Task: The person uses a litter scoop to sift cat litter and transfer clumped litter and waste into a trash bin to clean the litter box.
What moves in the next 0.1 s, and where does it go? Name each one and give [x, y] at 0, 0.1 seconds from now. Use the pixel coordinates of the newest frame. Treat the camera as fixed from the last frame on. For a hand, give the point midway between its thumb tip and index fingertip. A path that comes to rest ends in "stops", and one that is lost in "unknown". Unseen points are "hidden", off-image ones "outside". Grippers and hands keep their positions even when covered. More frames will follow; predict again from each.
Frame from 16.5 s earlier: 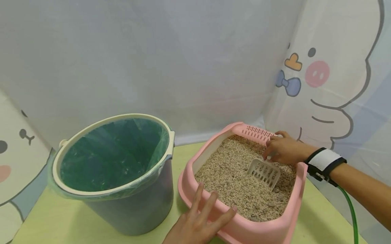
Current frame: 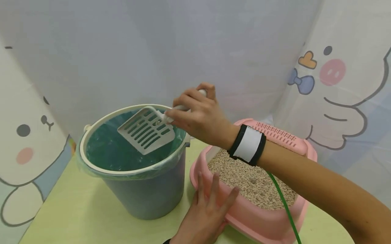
right hand: [172, 117] [178, 111]

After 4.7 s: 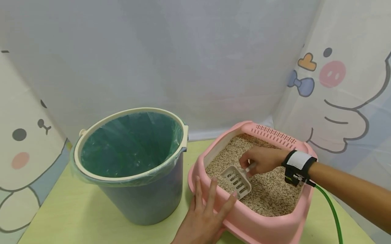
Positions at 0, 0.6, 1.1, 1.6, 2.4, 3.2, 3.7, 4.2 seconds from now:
white slotted litter scoop: [236, 182] [229, 179] [233, 164] [240, 156] [248, 147] [243, 142] [245, 145] [248, 142]
right hand: [251, 174] [246, 171] [256, 158] [264, 152] [269, 146] [270, 146] [271, 144] [270, 139]

